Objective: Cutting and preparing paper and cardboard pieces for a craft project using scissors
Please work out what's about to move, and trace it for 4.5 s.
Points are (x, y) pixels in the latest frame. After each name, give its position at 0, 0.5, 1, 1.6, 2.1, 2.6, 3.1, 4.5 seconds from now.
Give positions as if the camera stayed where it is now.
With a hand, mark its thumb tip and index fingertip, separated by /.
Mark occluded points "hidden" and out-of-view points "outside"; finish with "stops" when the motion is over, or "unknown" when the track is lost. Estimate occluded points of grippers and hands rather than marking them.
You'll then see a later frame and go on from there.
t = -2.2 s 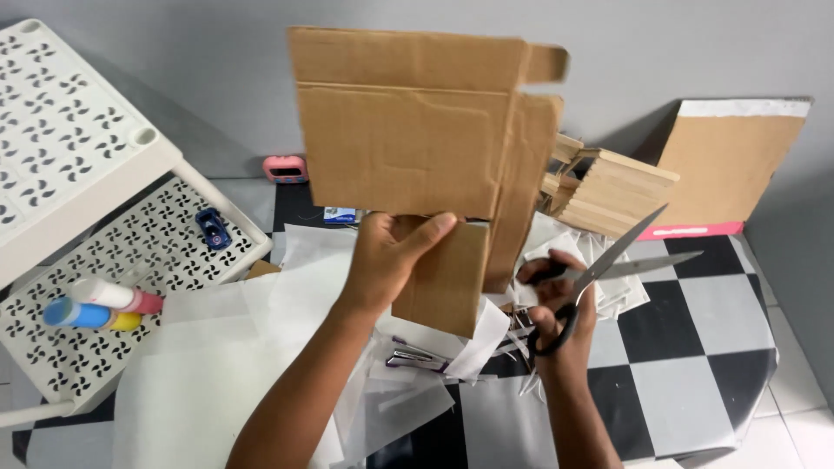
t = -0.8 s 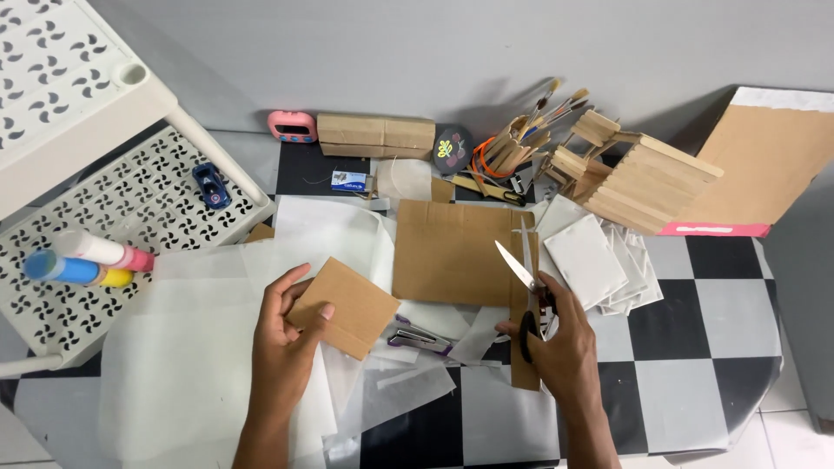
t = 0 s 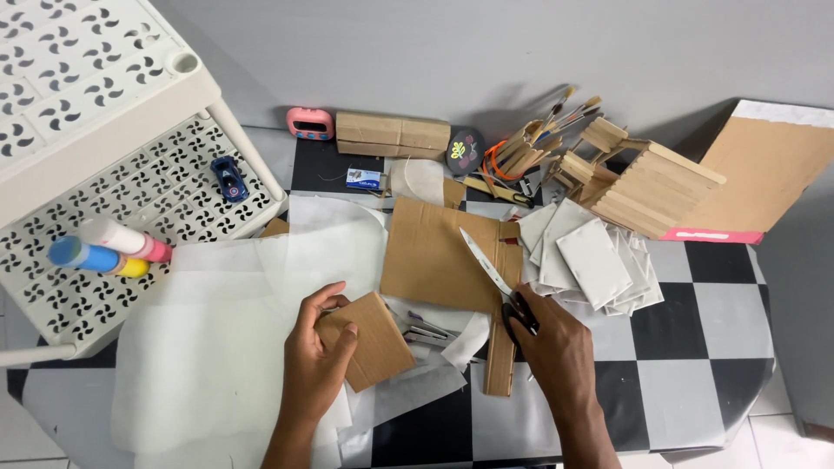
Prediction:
large cardboard sheet with flaps: (452, 259) (452, 256) (580, 247) (678, 299) (600, 283) (446, 247) stops
small cardboard rectangle: (367, 341) (372, 349) (369, 365) (387, 343) outside (253, 462) (330, 439) (380, 337)
black-handled scissors: (508, 296) (510, 293) (654, 302) (737, 356) (688, 333) (507, 299) (514, 314) (514, 314)
white paper sheet with long strip: (328, 261) (328, 261) (328, 261) (394, 259) (284, 332) (303, 317) (356, 289) (446, 261)
left hand: (351, 326)/(345, 288) (362, 327)/(365, 296) (346, 308)/(360, 323) (395, 272)/(381, 291) (198, 384)/(208, 404) (228, 360)/(238, 373) (341, 332)/(338, 360) (391, 261)/(341, 241)
right hand: (516, 319)/(518, 292) (513, 317)/(521, 283) (616, 319)/(647, 299) (687, 373)/(708, 350) (631, 363)/(655, 332) (518, 321)/(521, 294) (455, 346)/(458, 288) (598, 285)/(598, 269)

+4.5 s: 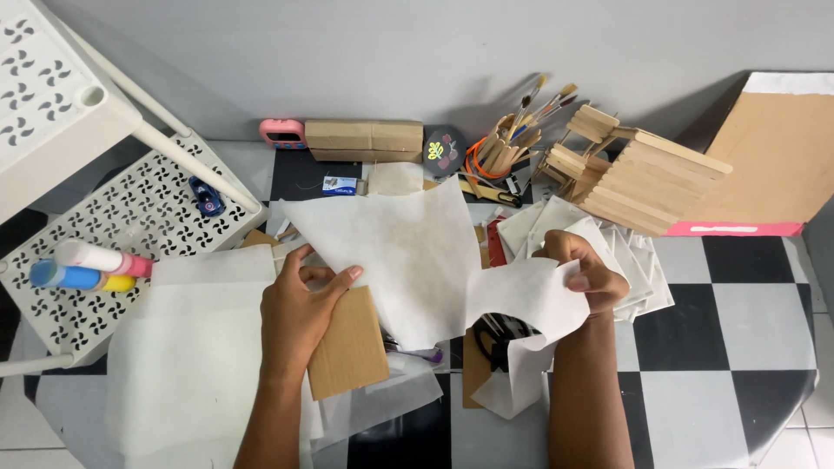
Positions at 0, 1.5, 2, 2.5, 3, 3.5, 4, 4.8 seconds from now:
small cardboard rectangle: (347, 344) hidden (137, 428) (329, 341) (365, 333) (363, 334) (467, 262) (493, 298)
white paper sheet with long strip: (404, 267) (131, 344) (204, 300) (201, 294) (212, 295) (231, 308) (309, 248) (336, 290)
right hand: (572, 288)/(574, 271) (516, 281)/(503, 238) (517, 234)/(516, 222) (368, 369)/(363, 319) (374, 318)/(395, 309) (370, 317)/(386, 316) (499, 262)/(501, 251) (514, 281)/(520, 282)

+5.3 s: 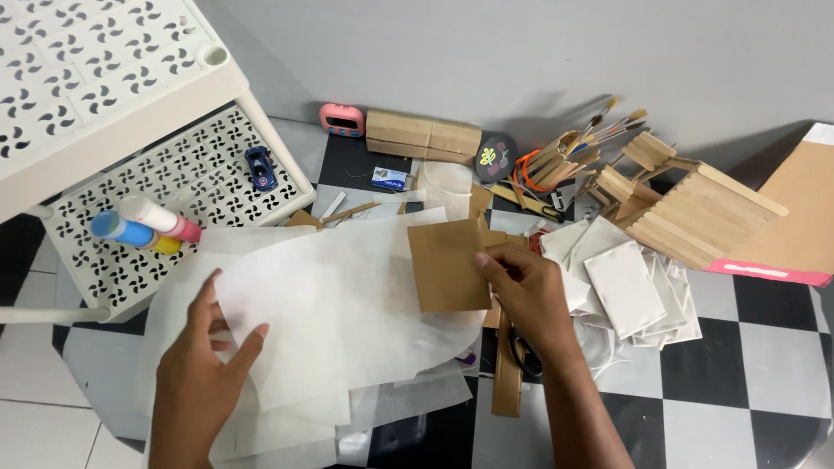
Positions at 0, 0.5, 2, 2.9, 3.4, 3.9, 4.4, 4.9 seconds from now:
small cardboard rectangle: (450, 266) (440, 266) (424, 270) (429, 277) (426, 277) (383, 261) (305, 271) (308, 293)
white paper sheet with long strip: (345, 306) (380, 324) (373, 329) (374, 335) (375, 335) (344, 335) (283, 360) (282, 384)
left hand: (262, 331)/(214, 289) (386, 258)/(402, 219) (407, 265)/(403, 254) (412, 275)/(409, 270) (410, 277)/(411, 267) (357, 256)/(357, 249) (275, 259)/(268, 253) (285, 279)/(271, 285)
right hand: (482, 256)/(479, 268) (465, 252)/(472, 265) (444, 277)/(460, 252) (440, 282)/(448, 274) (439, 281)/(446, 272) (445, 288)/(450, 271) (521, 283)/(494, 233) (544, 258)/(550, 194)

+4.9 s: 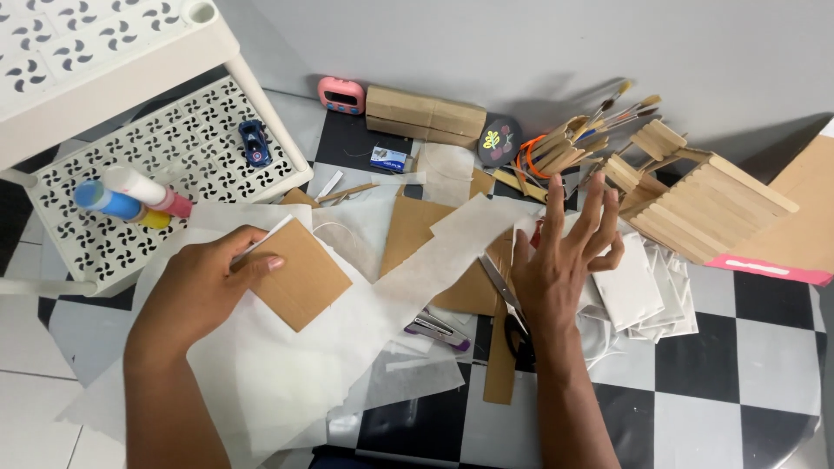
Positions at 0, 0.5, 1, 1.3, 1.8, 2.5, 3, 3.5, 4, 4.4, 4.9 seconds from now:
small cardboard rectangle: (297, 274) (294, 298) (284, 304) (325, 311) (376, 307) (380, 308) (380, 299) (431, 242) (407, 226) (400, 201) (435, 121)
black-handled scissors: (511, 313) (511, 313) (511, 313) (511, 313) (511, 313) (511, 313) (511, 313) (511, 313) (520, 318) (529, 316) (556, 275)
white paper sheet with long strip: (267, 365) (264, 378) (269, 388) (304, 392) (341, 383) (350, 385) (351, 382) (381, 330) stops
left hand: (273, 258)/(259, 264) (275, 280)/(277, 273) (254, 287)/(245, 304) (297, 298)/(286, 305) (349, 300)/(343, 307) (347, 300)/(343, 313) (351, 285)/(355, 293) (418, 274)/(377, 231) (400, 248)/(399, 229) (422, 249)/(404, 204) (470, 189)/(428, 111)
right hand: (541, 247)/(551, 181) (471, 243)/(509, 220) (500, 238)/(506, 210) (457, 258)/(469, 236) (397, 315)/(399, 272) (400, 314)/(406, 293) (406, 315)/(409, 274) (449, 263)/(452, 252) (527, 352)/(537, 329) (537, 355)/(533, 310) (530, 328)/(509, 241)

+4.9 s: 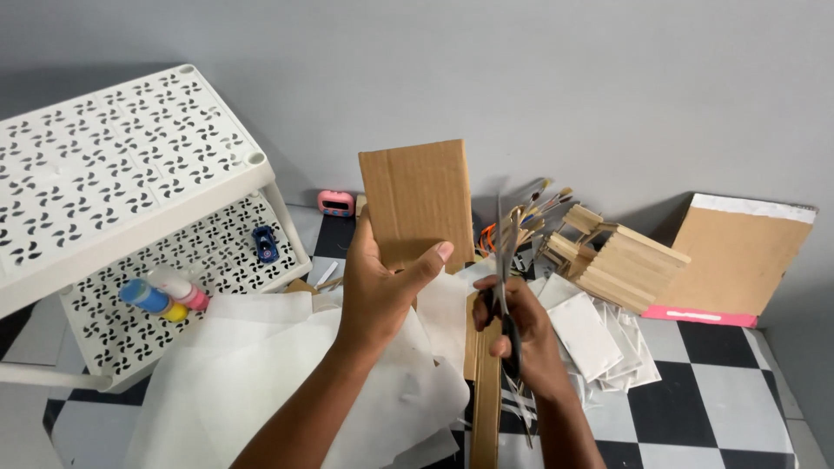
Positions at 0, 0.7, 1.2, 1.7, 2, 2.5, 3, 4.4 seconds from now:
small cardboard rectangle: (417, 208) (430, 199) (428, 201) (433, 204) (430, 204) (430, 205) (439, 209) (463, 225)
black-handled scissors: (503, 293) (467, 256) (460, 260) (463, 262) (463, 264) (466, 270) (471, 270) (491, 271)
left hand: (444, 247)/(412, 203) (448, 236)/(423, 202) (451, 239)/(424, 204) (453, 241)/(426, 208) (453, 242)/(424, 207) (452, 243)/(426, 209) (459, 248)/(433, 216) (477, 267)/(457, 233)
right hand: (499, 347)/(479, 293) (469, 331)/(448, 285) (465, 332)/(445, 293) (470, 333)/(444, 291) (465, 328)/(448, 307) (457, 332)/(450, 296) (460, 329)/(452, 292) (466, 326)/(475, 321)

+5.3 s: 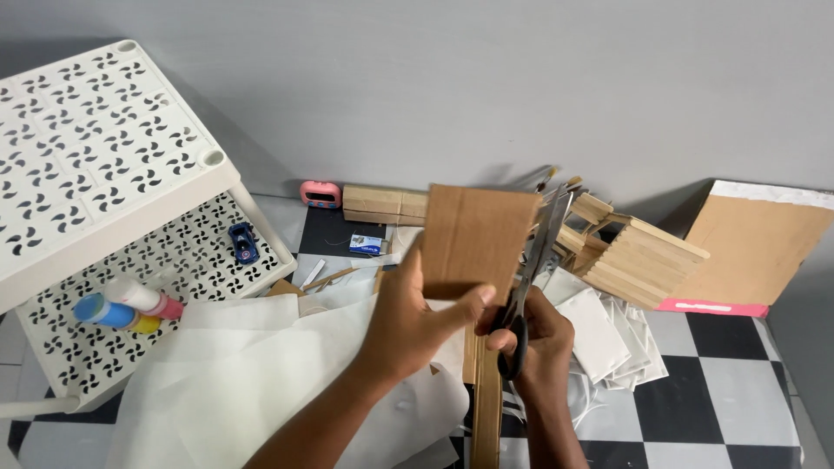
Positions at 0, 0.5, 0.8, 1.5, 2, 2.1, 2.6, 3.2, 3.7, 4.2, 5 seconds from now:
small cardboard rectangle: (476, 245) (410, 207) (452, 287) (470, 296) (456, 361) (451, 364) (502, 309) (501, 347) (484, 353) (488, 349) (494, 345)
black-handled scissors: (524, 289) (498, 359) (507, 400) stops
white paper sheet with long strip: (378, 410) (378, 410) (378, 410) (378, 410) (313, 449) (313, 449) (294, 442) (308, 425) (318, 422) stops
left hand: (485, 294)/(465, 251) (391, 237)/(390, 205) (416, 295)/(437, 261) (412, 310)/(422, 281) (410, 403)/(404, 366) (404, 394)/(407, 359) (447, 377)/(433, 332) (462, 340)/(486, 306) (481, 356)/(497, 307) (480, 363)/(493, 321) (491, 368)/(501, 377)
right hand: (491, 342)/(491, 304) (493, 393)/(512, 355) (499, 341)/(503, 311) (497, 318)/(513, 298) (484, 338)/(486, 322) (474, 350)/(478, 325) (533, 313)/(539, 298) (531, 329)/(544, 318) (506, 333)/(502, 310) (515, 327)/(526, 322) (530, 328)/(527, 326)

